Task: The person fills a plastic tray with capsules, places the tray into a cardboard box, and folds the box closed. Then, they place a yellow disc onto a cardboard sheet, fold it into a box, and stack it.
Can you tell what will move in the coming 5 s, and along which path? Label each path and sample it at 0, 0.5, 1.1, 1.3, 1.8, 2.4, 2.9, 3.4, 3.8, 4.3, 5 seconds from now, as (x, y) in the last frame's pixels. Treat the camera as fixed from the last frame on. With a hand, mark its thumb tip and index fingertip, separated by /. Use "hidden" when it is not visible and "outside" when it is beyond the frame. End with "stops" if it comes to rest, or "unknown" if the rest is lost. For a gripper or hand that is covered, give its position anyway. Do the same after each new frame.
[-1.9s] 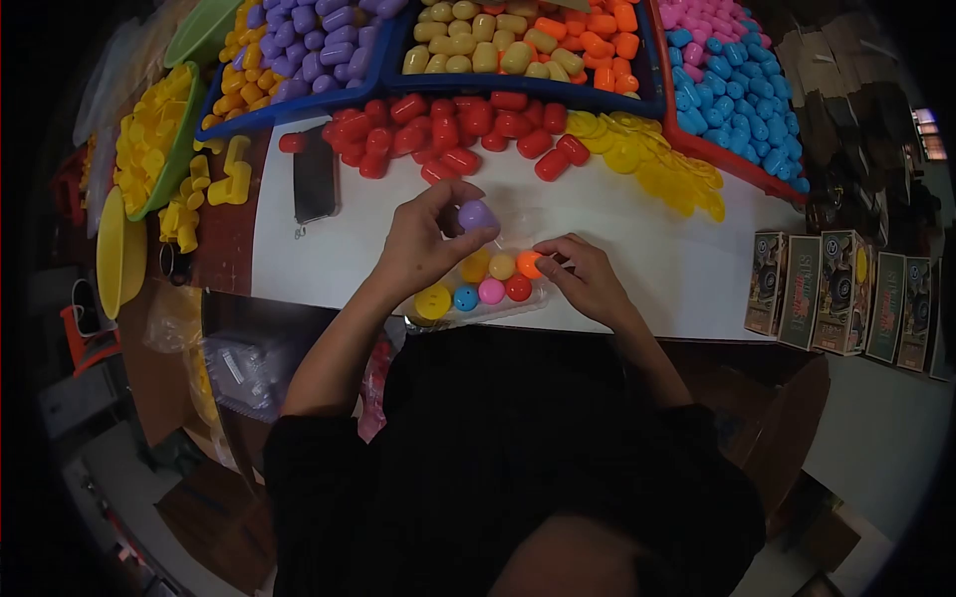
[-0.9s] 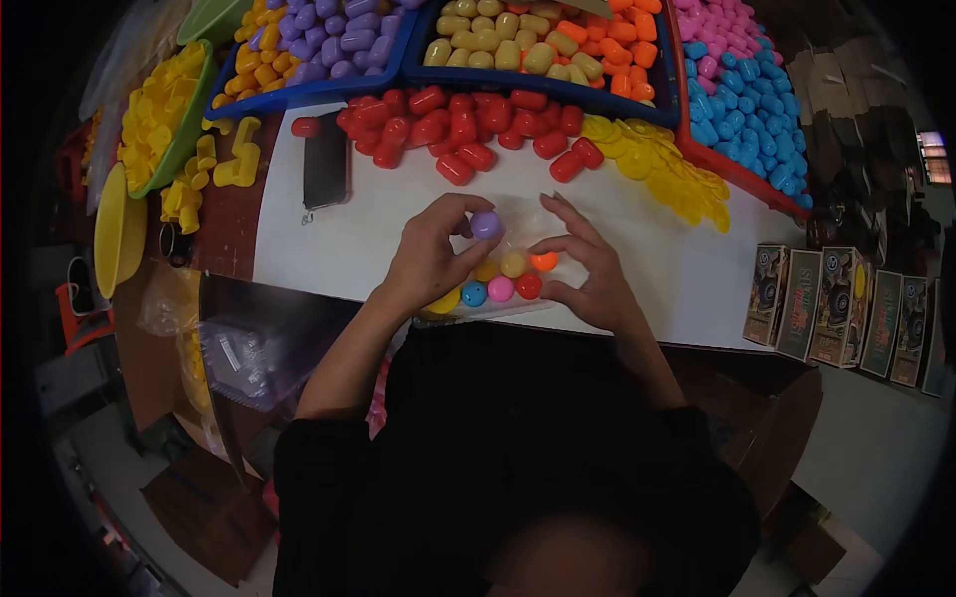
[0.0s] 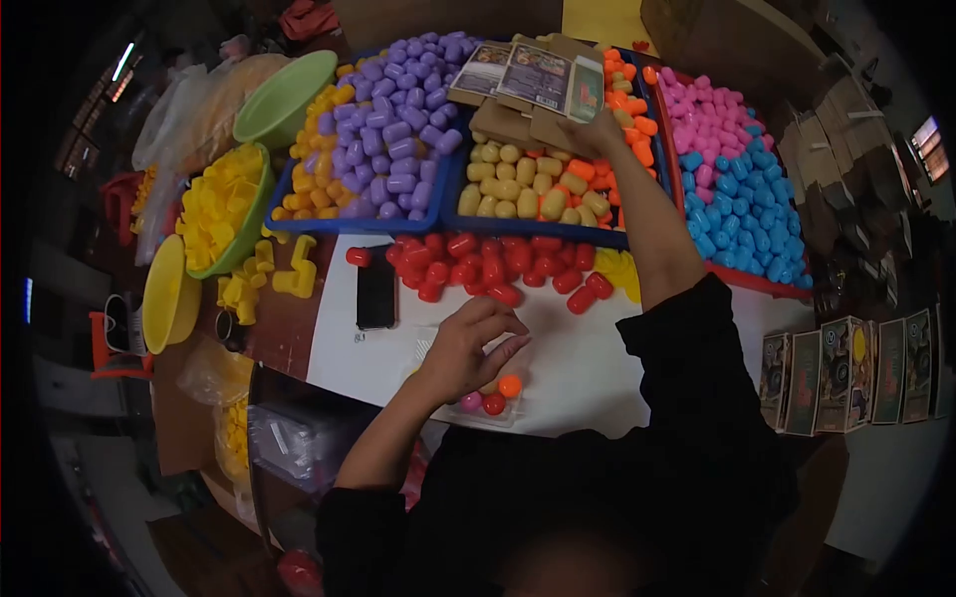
yellow plastic cylinder: (427, 387) (427, 387) (427, 387) (427, 387) (427, 387) (427, 387) (427, 387) (422, 377) (437, 383) (457, 390) (482, 406)
printed cardboard box: (547, 87) (625, 202) (681, 348) (676, 362) (669, 387) (650, 383) (695, 413) (657, 402) (608, 408) (560, 397) (561, 395)
left hand: (521, 343)/(519, 332) (590, 274)/(573, 197) (604, 384)/(625, 319) (624, 389)/(641, 322) (631, 428)/(643, 364) (627, 428)/(634, 396) (596, 404)/(622, 379) (495, 427)/(544, 348) (463, 416)/(508, 344) (484, 406)/(478, 330) (469, 406)/(476, 405)
right hand: (557, 124)/(590, 107) (649, 279)/(680, 248) (714, 338)/(733, 306) (682, 392)/(717, 354) (668, 435)/(704, 411) (644, 435)/(672, 356) (736, 418)/(752, 392) (598, 429)/(610, 414) (565, 427)/(561, 425) (511, 422)/(507, 411) (509, 426)/(507, 416)

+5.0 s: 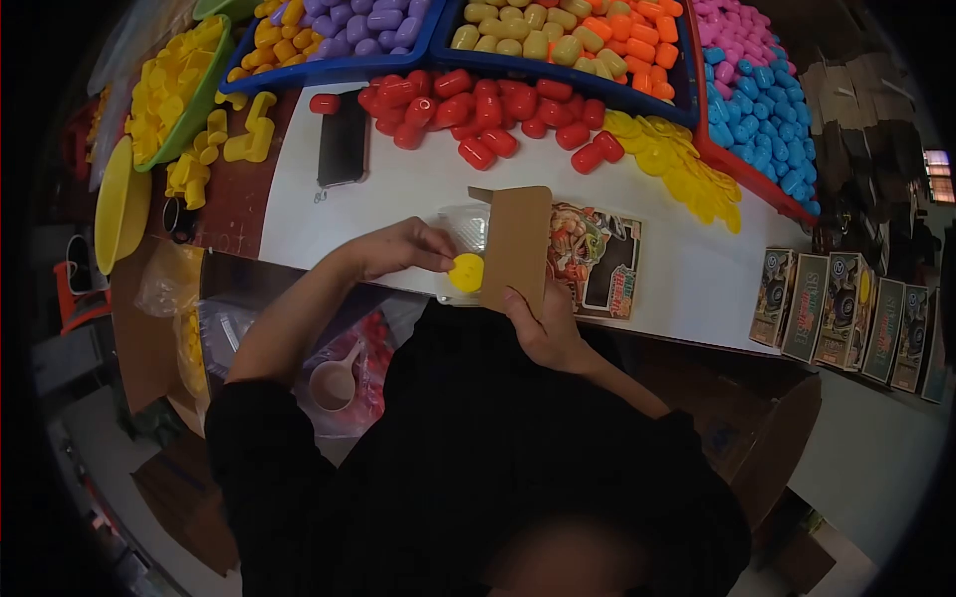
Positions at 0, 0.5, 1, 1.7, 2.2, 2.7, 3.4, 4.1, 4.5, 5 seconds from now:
yellow plastic cylinder: (466, 272) hidden hidden hidden hidden hidden hidden (672, 261) hidden hidden
printed cardboard box: (571, 258) (546, 267) (556, 257) (576, 233) (580, 235) (577, 242) (569, 238) (633, 221) (609, 246) (588, 245)
yellow disc: hidden hidden hidden (613, 240) (592, 255) (588, 264) (593, 261) hidden hidden hidden
left hand: (451, 271)/(459, 270) (478, 246)/(496, 251) (509, 319)/(541, 270) (550, 279)/(571, 247) (554, 281)/(578, 218) (564, 265)/(567, 229) (537, 191)/(529, 143) (638, 213)/(637, 146) (595, 304)/(657, 238) (610, 317)/(664, 219)
right hand: (505, 293)/(502, 281) (547, 313)/(552, 261) (658, 165)/(664, 146) (605, 262)/(624, 237) (584, 279)/(603, 258) (589, 288)/(597, 263) (616, 267)/(620, 231) (696, 273)/(722, 228) (664, 318)/(683, 265) (620, 319)/(669, 241)

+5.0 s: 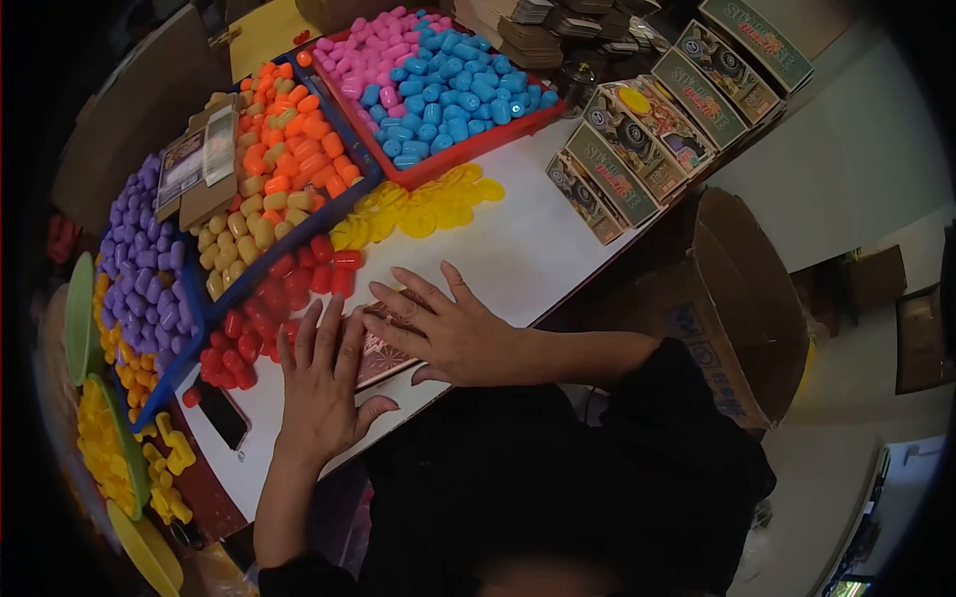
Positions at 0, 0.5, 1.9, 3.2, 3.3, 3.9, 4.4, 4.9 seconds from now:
printed cardboard box: (382, 346) (380, 322) (545, 218) stops
clear plastic tray: hidden hidden outside (346, 407) (347, 402) (324, 388) stops
yellow plastic cylinder: hidden hidden (178, 475) (216, 458) (295, 452) (320, 445) (309, 416) (309, 414)
left hand: (397, 399)/(353, 311) (253, 538)/(238, 552) outside (201, 465)/(206, 450) (277, 451)/(284, 446) (313, 443)/(313, 439) (300, 423)/(303, 421) (298, 422)/(302, 420)
right hand: (421, 385)/(371, 319) (414, 352)/(338, 271) (446, 291)/(440, 271) (382, 433)/(369, 423) (381, 433)/(368, 423) (283, 367)/(281, 362) (361, 89)/(386, 91) (362, 99)/(382, 81)

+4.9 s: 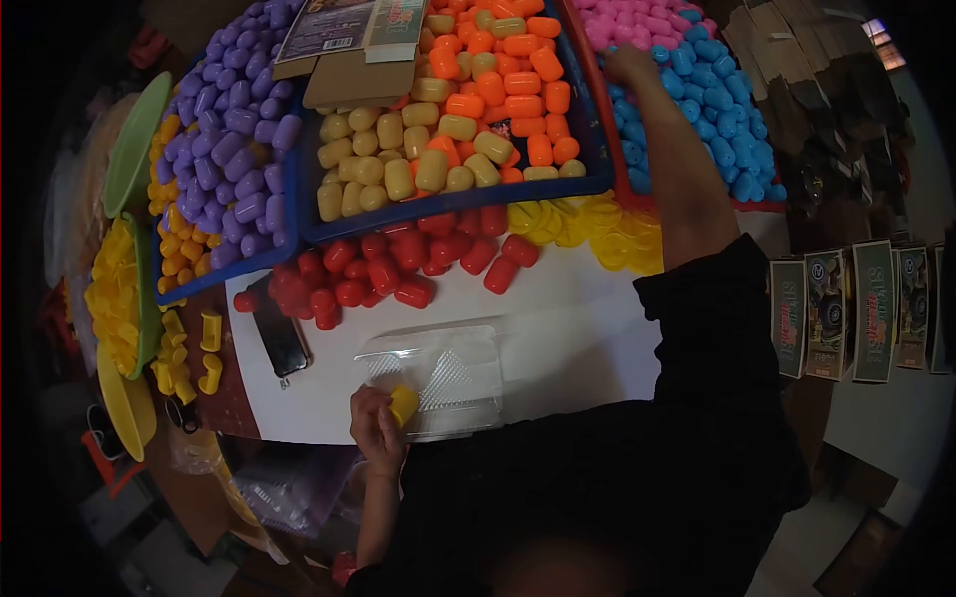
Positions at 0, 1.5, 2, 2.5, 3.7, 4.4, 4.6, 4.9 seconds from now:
yellow plastic cylinder: (402, 404) (390, 418) stops
purple capsule: hidden hidden hidden hidden (211, 308) (379, 384) (435, 402) (435, 402)
amber yellow capsule: hidden hidden hidden hidden (222, 350) (424, 388) (409, 386) (447, 374)
left hand: (384, 405)/(386, 401) (386, 400)/(386, 397) (389, 404)/(379, 392) (202, 229)/(208, 230) (196, 332)/(202, 304) (443, 395)/(434, 375) (419, 389)/(415, 362) (455, 385)/(449, 362)
right hand: (596, 53)/(625, 47) (465, 411)/(430, 381) (440, 418)/(434, 384) (472, 432)/(439, 384) (464, 107)/(450, 76) (478, 405)/(467, 366) (496, 405)/(481, 359) (495, 397)/(497, 366)

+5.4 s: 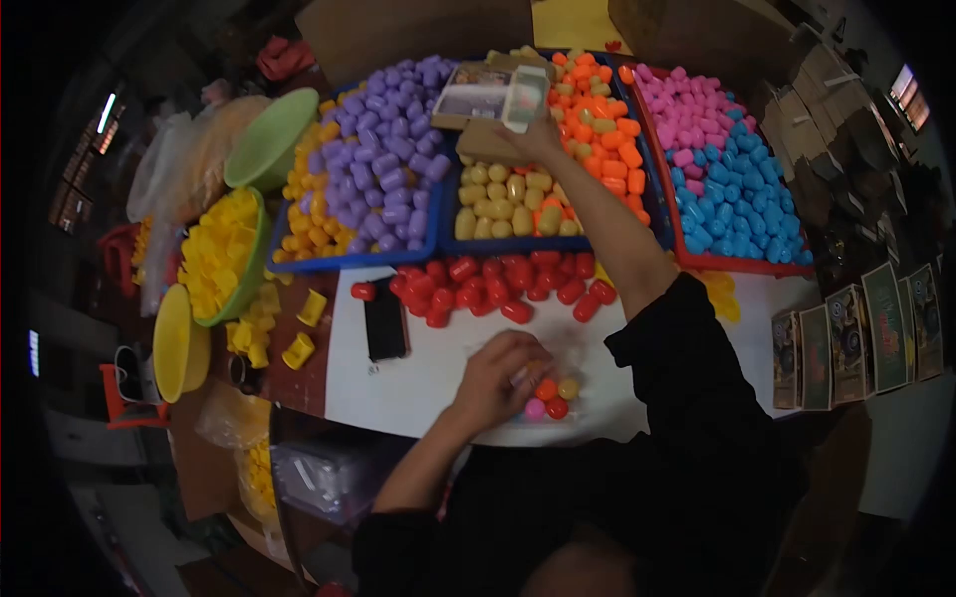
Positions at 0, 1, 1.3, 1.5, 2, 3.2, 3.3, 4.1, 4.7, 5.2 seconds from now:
amber yellow capsule: hidden hidden (551, 383) (551, 383) (551, 383) (535, 377) (533, 380) (527, 373) stops
printed cardboard box: (493, 101) (710, 342) (709, 378) (703, 372) (693, 374) (646, 398) (645, 399) (594, 394) (679, 394) (675, 427)
left hand: (539, 367)/(539, 356) (660, 369)/(671, 292) (672, 416)/(685, 343) (672, 419)/(688, 357) (669, 415)/(676, 381) (504, 427)/(542, 347) (502, 425)/(541, 349) (507, 442)/(520, 348) (490, 424)/(525, 351) (688, 431)/(703, 416)
right hand: (496, 129)/(541, 97) (725, 354)/(763, 310) (705, 423)/(747, 394) (701, 422)/(729, 378) (690, 429)/(722, 341) (606, 421)/(604, 420) (605, 421)/(601, 419) (542, 420)/(544, 415) (669, 427)/(667, 429) (682, 462)/(675, 472)

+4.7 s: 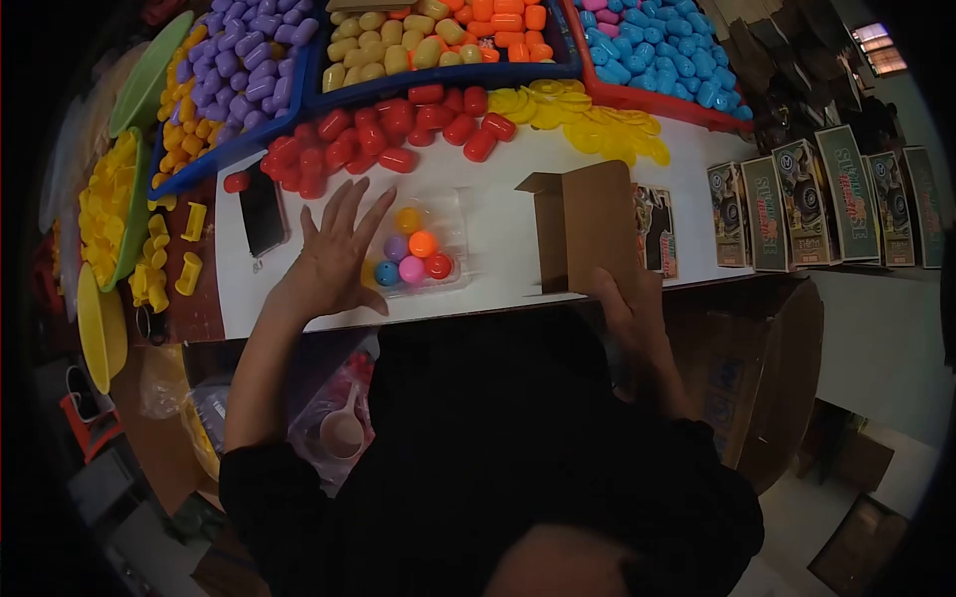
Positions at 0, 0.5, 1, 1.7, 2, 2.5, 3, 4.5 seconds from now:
clear plastic tray: (415, 243) (415, 243) (415, 243) (411, 254) (395, 253) (383, 252) hidden hidden
amber yellow capsule: (408, 219) (408, 219) (408, 219) (426, 228) (423, 225) (420, 226) hidden hidden
printed cardboard box: (605, 228) (606, 267) (600, 235) (545, 232) (502, 236) (492, 235) (480, 242) (502, 223)
left hand: (378, 294)/(400, 192) (623, 281)/(640, 264) (466, 258)/(477, 224) (400, 297)/(429, 196) (416, 307)/(416, 197) (355, 272)/(354, 271) (428, 231)/(454, 244) (481, 274)/(486, 199)
right hand: (598, 271)/(595, 275) (621, 314)/(615, 329) (567, 269)/(566, 269) (507, 274)/(505, 276) (448, 282)/(445, 272) (435, 288)/(433, 276) (462, 295)/(460, 248) (543, 238)/(544, 213)

